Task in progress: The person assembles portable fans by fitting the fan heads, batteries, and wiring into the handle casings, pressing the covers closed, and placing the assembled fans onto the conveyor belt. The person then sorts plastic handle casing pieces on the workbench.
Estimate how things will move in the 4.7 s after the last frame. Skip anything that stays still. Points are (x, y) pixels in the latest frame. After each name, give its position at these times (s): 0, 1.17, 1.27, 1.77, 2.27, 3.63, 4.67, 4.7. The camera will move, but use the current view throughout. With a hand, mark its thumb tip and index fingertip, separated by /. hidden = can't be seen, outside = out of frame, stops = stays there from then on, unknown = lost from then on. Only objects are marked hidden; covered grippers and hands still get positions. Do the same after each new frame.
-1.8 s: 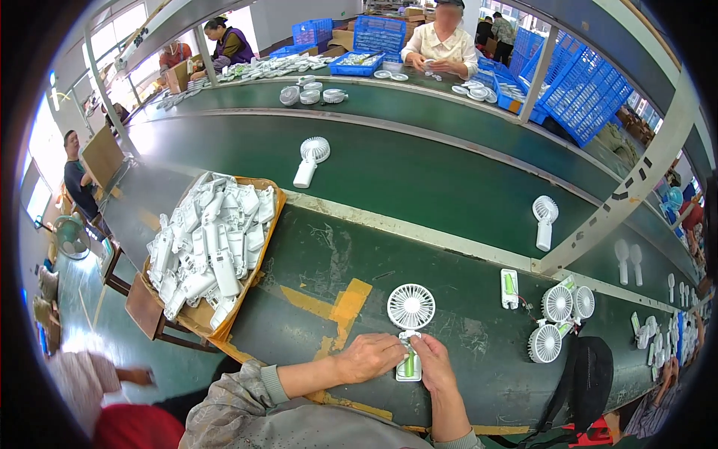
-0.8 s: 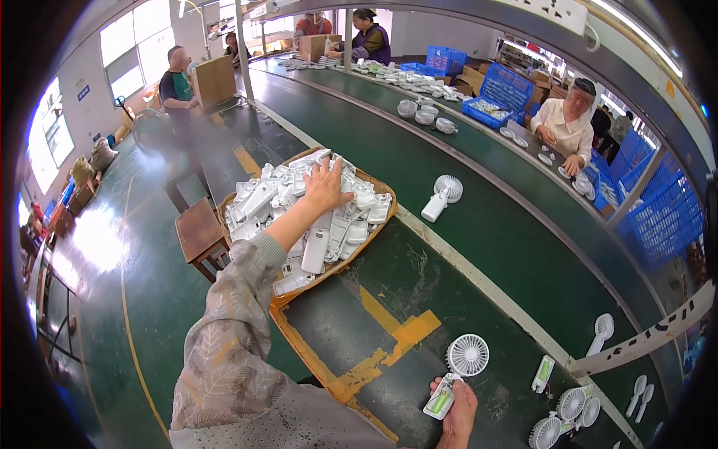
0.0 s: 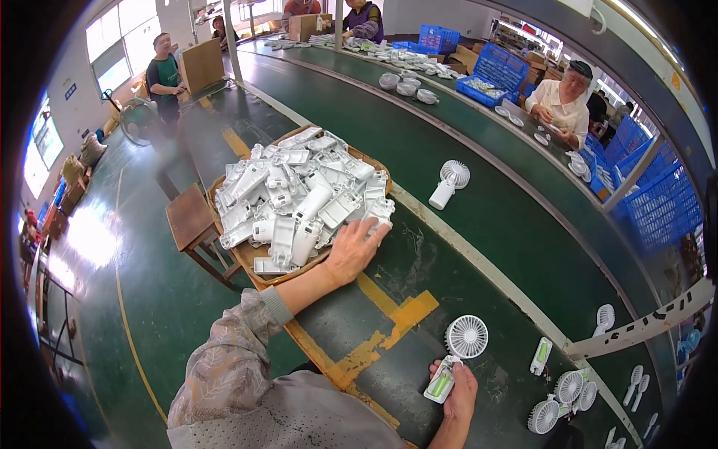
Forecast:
white handheld fan: (460, 351) (456, 348) (461, 351) (461, 347) (464, 346) (469, 351) (502, 272) (501, 259)
white plastic handle cover: hidden (403, 341) (405, 339) (427, 363) (427, 367) (432, 372) (469, 273) (469, 260)
left hand: (373, 245)/(386, 226) (382, 346)/(402, 323) (384, 349)/(397, 329) (416, 380)/(422, 348) (419, 385)/(425, 352) (423, 383)/(420, 365) (461, 282)/(464, 267) (463, 269)/(467, 254)
right hand: (458, 363)/(449, 361) (443, 360)/(434, 354) (448, 362)/(437, 356) (447, 361)/(438, 355) (439, 374)/(440, 350) (447, 371)/(446, 355) (534, 367)/(555, 364) (536, 366)/(556, 365)

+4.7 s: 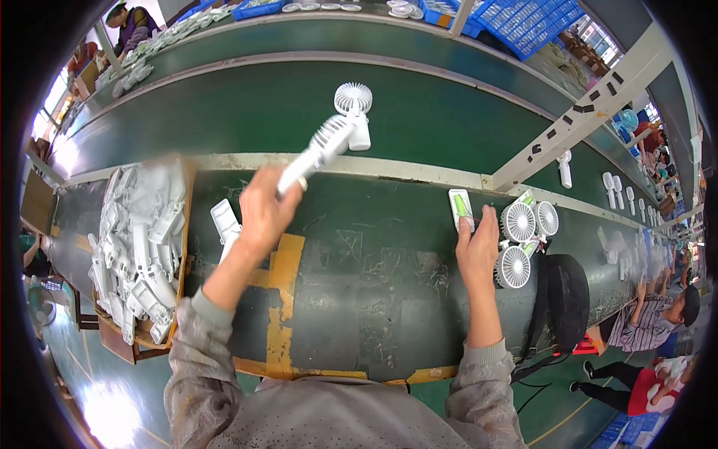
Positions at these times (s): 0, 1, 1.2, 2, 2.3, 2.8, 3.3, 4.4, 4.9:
white handheld fan: (321, 150) (312, 111) stops
white handheld fan: (513, 267) (353, 221) (345, 231) (334, 288) (343, 278) (343, 278) (355, 271) stops
left hand: (297, 187)/(289, 170) (351, 241)/(340, 187) (343, 243)/(325, 200) (328, 290)/(331, 245) (345, 273)/(334, 241) (340, 274)/(328, 241) (349, 304)/(351, 292) (342, 300)/(340, 297) (342, 304)/(345, 295)
right hand: (462, 224)/(486, 209) (380, 296)/(398, 271) (356, 309)/(385, 277) (374, 297)/(358, 305) (354, 318)/(347, 308) (361, 306)/(349, 308) (365, 293)/(352, 297) stops

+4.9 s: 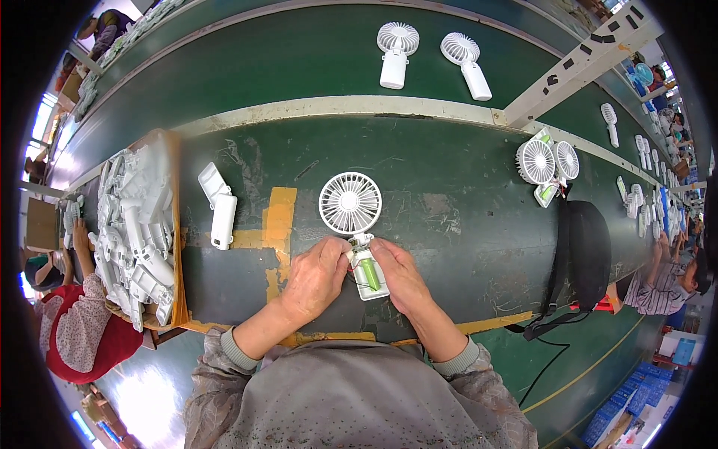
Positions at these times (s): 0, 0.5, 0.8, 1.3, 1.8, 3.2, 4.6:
white plastic handle cover: (223, 221) (223, 221) (223, 221) (223, 221) (223, 221) (310, 261) (347, 265)
left hand: (344, 258)/(346, 248) (346, 269)/(361, 248) (350, 271)/(365, 247) (338, 263)/(352, 242) (351, 275)/(355, 265) (295, 290)/(284, 286) (352, 289)/(328, 251)
right hand: (374, 242)/(357, 245) (362, 262)/(353, 244) (362, 262)/(354, 245) (366, 238)/(355, 244) (368, 240)/(357, 240) (369, 240)/(358, 239) (360, 269)/(348, 234)

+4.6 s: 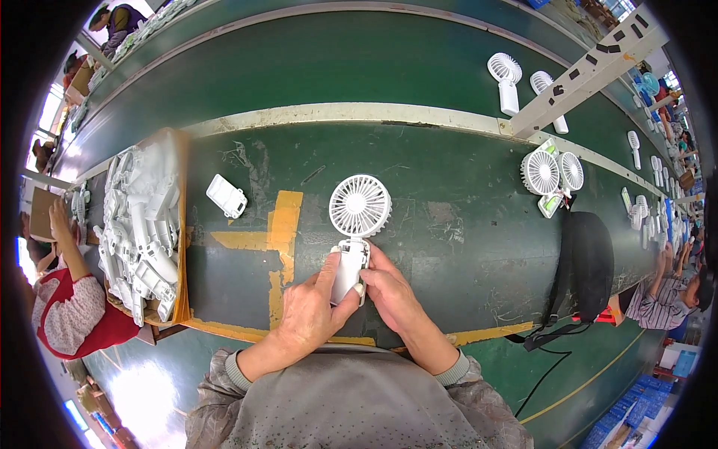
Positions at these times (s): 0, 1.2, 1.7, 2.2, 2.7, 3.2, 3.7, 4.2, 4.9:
white handheld fan: (359, 224) (355, 226) (378, 220) (349, 88) (314, 50) (321, 48) stops
white handheld fan: (540, 173) (540, 173) (540, 173) (540, 173) (480, 174) (380, 206) (350, 208) (301, 215) (339, 235)
white plastic handle cover: (349, 271) (358, 274) (363, 268) (313, 121) hidden hidden hidden hidden hidden
left hand: (354, 294)/(331, 255) (361, 294)/(351, 280) (363, 288)/(348, 272) (312, 137)/(306, 128) (336, 109)/(321, 86) (363, 242)/(356, 183) (344, 227)/(332, 194) (279, 233)/(289, 181) (330, 232)/(324, 190)
right hand: (363, 274)/(352, 240) (366, 264)/(359, 240) (372, 261)/(364, 238) (493, 178)/(523, 166) (458, 187)/(483, 164) (426, 221)/(428, 185) (435, 216)/(444, 201) (408, 232)/(384, 234) (353, 281)/(347, 273)

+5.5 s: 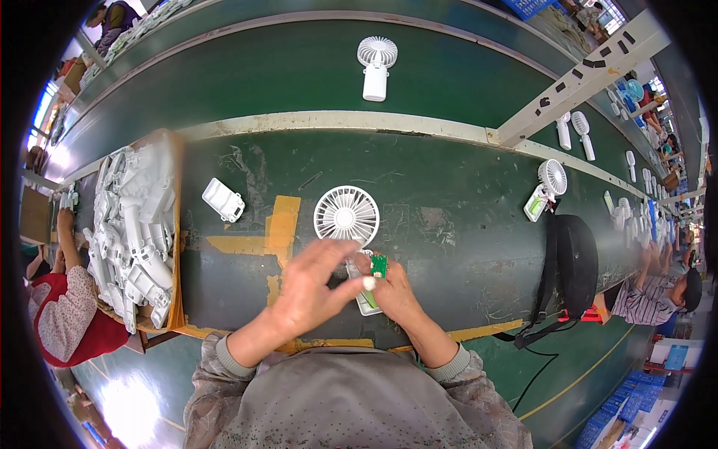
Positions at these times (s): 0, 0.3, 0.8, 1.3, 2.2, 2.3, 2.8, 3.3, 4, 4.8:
left hand: (359, 278)/(354, 243) (364, 274)/(365, 256) (340, 263)/(342, 247) (340, 262)/(342, 248) (342, 260)/(342, 254) (342, 260)/(342, 254) (343, 263)/(350, 247) (345, 280)/(358, 253) (348, 282)/(359, 256) (333, 268)/(344, 254)
right hand: (360, 270)/(352, 266) (364, 260)/(356, 258) (365, 245)/(352, 249) (379, 241)/(356, 248) (371, 247)/(353, 247) (371, 247)/(353, 247) (370, 249)/(353, 248) (360, 267)/(351, 248) (360, 268)/(350, 247) (367, 247)/(352, 249)

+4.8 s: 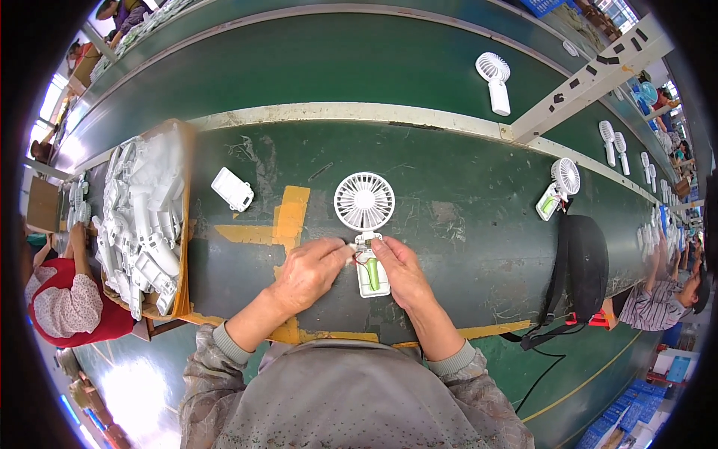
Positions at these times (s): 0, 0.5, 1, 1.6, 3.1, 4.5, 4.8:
white handheld fan: (366, 221) (367, 219) (375, 219) (371, 218) (362, 222) (345, 81) (322, 46)
white plastic handle cover: (232, 189) (232, 189) (231, 192) (311, 247) (355, 265) (321, 101) (315, 65)
left hand: (340, 259)/(352, 245) (349, 278)/(358, 260) (233, 204)/(242, 179) (303, 271)/(293, 239) (358, 294)/(340, 253) (321, 111)/(313, 90) (327, 97)/(316, 71)
right hand: (376, 240)/(361, 241) (375, 240)/(360, 239) (380, 241)/(365, 240) (375, 240)/(360, 237) (360, 260)/(355, 236) (536, 193)/(558, 191) (536, 200)/(552, 193)

